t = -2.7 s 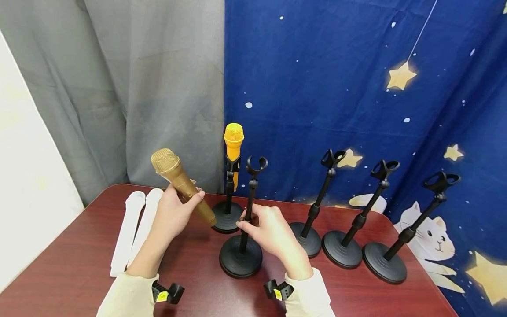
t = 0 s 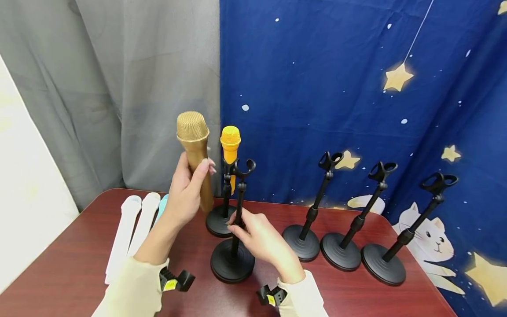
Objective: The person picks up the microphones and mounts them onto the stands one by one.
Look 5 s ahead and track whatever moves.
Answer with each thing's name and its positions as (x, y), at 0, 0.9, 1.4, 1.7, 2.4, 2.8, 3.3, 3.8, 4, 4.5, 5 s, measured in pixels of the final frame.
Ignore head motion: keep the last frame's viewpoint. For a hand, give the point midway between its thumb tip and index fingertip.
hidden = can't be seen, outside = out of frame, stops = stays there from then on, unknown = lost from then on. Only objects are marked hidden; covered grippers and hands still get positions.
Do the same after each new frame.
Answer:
gold microphone: (196, 158) (242, 143) (243, 147) (242, 151) (242, 155) (242, 155) (241, 165) (241, 158) stops
left hand: (203, 158) (251, 152) (251, 153) (251, 150) (252, 158) (252, 159) (252, 163) (252, 167) (252, 166) (250, 163) (220, 174)
right hand: (224, 227) (224, 226) (224, 226) (224, 226) (224, 226) (224, 226) (224, 226) (224, 226) (223, 226) (224, 228) (227, 243)

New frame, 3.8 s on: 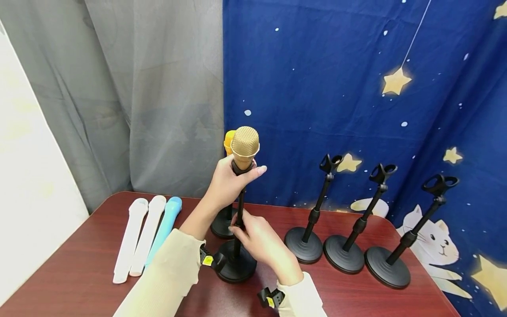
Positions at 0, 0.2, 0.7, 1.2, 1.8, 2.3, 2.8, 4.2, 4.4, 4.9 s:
left hand: (254, 169) (253, 169) (252, 165) (223, 176) (240, 220) (242, 227) stops
right hand: (227, 227) (227, 227) (227, 229) (231, 244) (232, 266) (229, 265) stops

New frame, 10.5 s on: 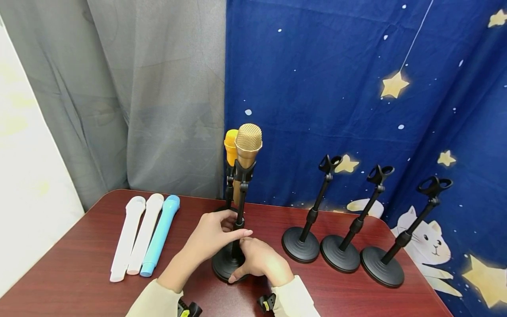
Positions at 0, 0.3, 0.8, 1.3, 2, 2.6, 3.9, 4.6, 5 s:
gold microphone: (246, 159) (246, 159) (246, 159) (246, 159) (246, 159) (246, 159) (244, 173) (241, 192) (241, 193)
black microphone stand: (240, 222) (239, 222) (239, 222) (240, 222) (239, 222) (239, 222) (238, 226) (237, 233) (238, 230)
left hand: (241, 228) (244, 227) (242, 229) (244, 228) (247, 224) (233, 195) (244, 199) (242, 217) (247, 227)

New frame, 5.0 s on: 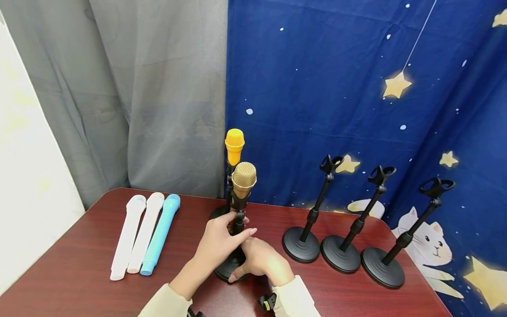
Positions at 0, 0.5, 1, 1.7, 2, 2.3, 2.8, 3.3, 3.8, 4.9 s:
left hand: (247, 227) (240, 226) (238, 228) (241, 227) (241, 227) (241, 227) (242, 226) (240, 227) (239, 229) (228, 275)

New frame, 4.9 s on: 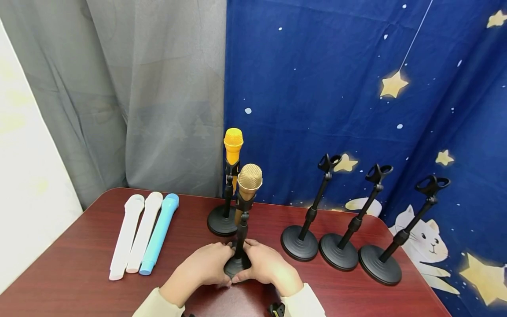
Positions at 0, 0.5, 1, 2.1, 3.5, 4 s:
gold microphone: (246, 194) (262, 192) (266, 189) (273, 171) stops
black microphone stand: (242, 232) (256, 230) (260, 226) (266, 205) stops
left hand: (227, 273) (238, 264) (246, 261) (252, 236) (245, 229) (197, 222)
right hand: (230, 262) (245, 260) (250, 262) (256, 239) (262, 226) (266, 232)

